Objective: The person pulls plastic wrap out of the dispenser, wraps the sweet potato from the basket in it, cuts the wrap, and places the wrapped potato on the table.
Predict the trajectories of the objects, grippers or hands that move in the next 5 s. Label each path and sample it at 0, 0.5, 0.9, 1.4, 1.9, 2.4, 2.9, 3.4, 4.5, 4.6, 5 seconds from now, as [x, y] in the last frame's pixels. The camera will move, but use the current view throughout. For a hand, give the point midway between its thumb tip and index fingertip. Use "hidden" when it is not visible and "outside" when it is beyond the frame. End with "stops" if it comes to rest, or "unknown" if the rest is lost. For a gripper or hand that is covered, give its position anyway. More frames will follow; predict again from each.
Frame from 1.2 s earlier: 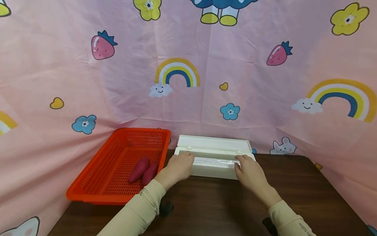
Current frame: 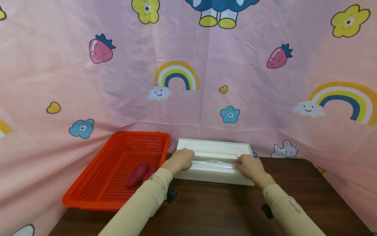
clear plastic wrap sheet: [215, 164] [215, 163] [216, 162] [218, 160] [218, 161] [215, 160] [217, 160] [217, 159] [217, 154] stops
left hand: [185, 160] [185, 163] [188, 163] [193, 162] [191, 159] [181, 156] [187, 158] [187, 156] [184, 148] stops
right hand: [230, 164] [233, 164] [235, 158] [235, 152] [236, 152] [236, 151] [237, 151] [237, 151] [239, 147] stops

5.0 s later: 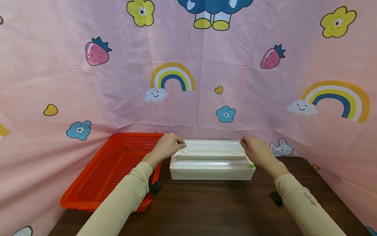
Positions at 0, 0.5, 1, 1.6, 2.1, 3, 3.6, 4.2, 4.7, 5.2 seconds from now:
clear plastic wrap sheet: [213, 153] [213, 153] [213, 152] [213, 151] [213, 150] [213, 148] [214, 146] [214, 145] stops
left hand: [180, 146] [180, 144] [179, 142] [179, 140] [180, 138] [179, 133] [179, 130] [179, 128] [178, 126] [179, 124]
right hand: [235, 144] [236, 142] [237, 140] [237, 138] [239, 137] [240, 132] [242, 129] [243, 126] [245, 125] [246, 122]

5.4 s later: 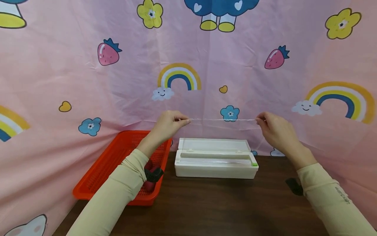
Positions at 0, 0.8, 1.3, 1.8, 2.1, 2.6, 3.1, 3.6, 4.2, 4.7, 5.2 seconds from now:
clear plastic wrap sheet: [220, 140] [221, 137] [221, 138] [221, 147] [219, 161] [220, 179] [221, 196] [219, 200] stops
left hand: [185, 121] [185, 118] [182, 123] [178, 144] [176, 164] [176, 197] [176, 223] [176, 230] [173, 234] [174, 231] [177, 206]
right hand: [250, 121] [253, 116] [253, 121] [257, 139] [260, 158] [260, 193] [255, 225] [248, 235] [244, 235] stops

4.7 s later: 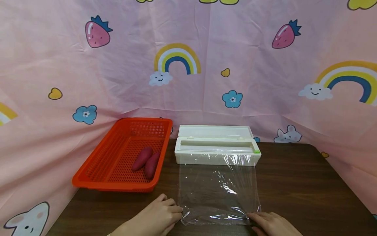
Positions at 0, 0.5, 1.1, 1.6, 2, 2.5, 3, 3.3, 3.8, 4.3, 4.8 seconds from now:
clear plastic wrap sheet: [219, 189] [219, 190] [218, 190] [219, 190] [218, 190] [218, 190] [218, 190] [218, 190] [218, 190] [218, 190] [220, 179]
purple sweet potato: [142, 158] [142, 158] [142, 158] [142, 158] [142, 158] [144, 157] [145, 153] [147, 147] [160, 147] [186, 166] [210, 192]
left hand: [172, 220] [174, 197] [147, 143] [141, 142] [146, 147] [145, 155] [145, 152] [147, 147] [160, 147] [186, 168] [209, 195]

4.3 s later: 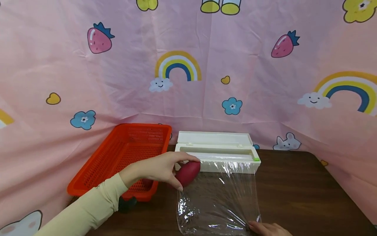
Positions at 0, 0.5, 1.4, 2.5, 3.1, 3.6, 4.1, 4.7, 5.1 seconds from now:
clear plastic wrap sheet: [218, 198] [220, 186] [218, 186] [218, 195] [218, 195] [219, 194] [221, 193] [224, 190] [224, 190]
purple sweet potato: [187, 174] [211, 200] [225, 218] [221, 215] [221, 215] [221, 215] [221, 215] [225, 216] [225, 215]
left hand: [186, 175] [210, 203] [222, 222] [177, 232] [176, 229] [186, 218] [200, 212] [212, 217] [213, 217]

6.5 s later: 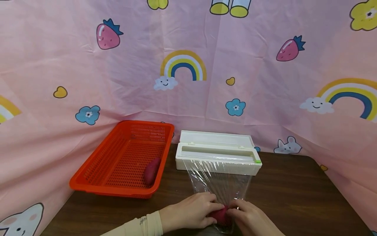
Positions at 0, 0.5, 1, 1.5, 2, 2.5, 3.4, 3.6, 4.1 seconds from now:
clear plastic wrap sheet: [220, 186] [219, 184] [218, 183] [218, 183] [218, 182] [219, 181] [219, 178] stops
purple sweet potato: [221, 215] [221, 210] [219, 210] [219, 210] [219, 208] [218, 205] [222, 199] stops
left hand: [214, 214] [209, 210] [211, 214] [212, 212] [211, 210] [209, 204] [213, 207] [213, 206] [210, 200]
right hand: [222, 216] [227, 213] [221, 213] [220, 212] [217, 209] [216, 203] [215, 195] [215, 194] [216, 199]

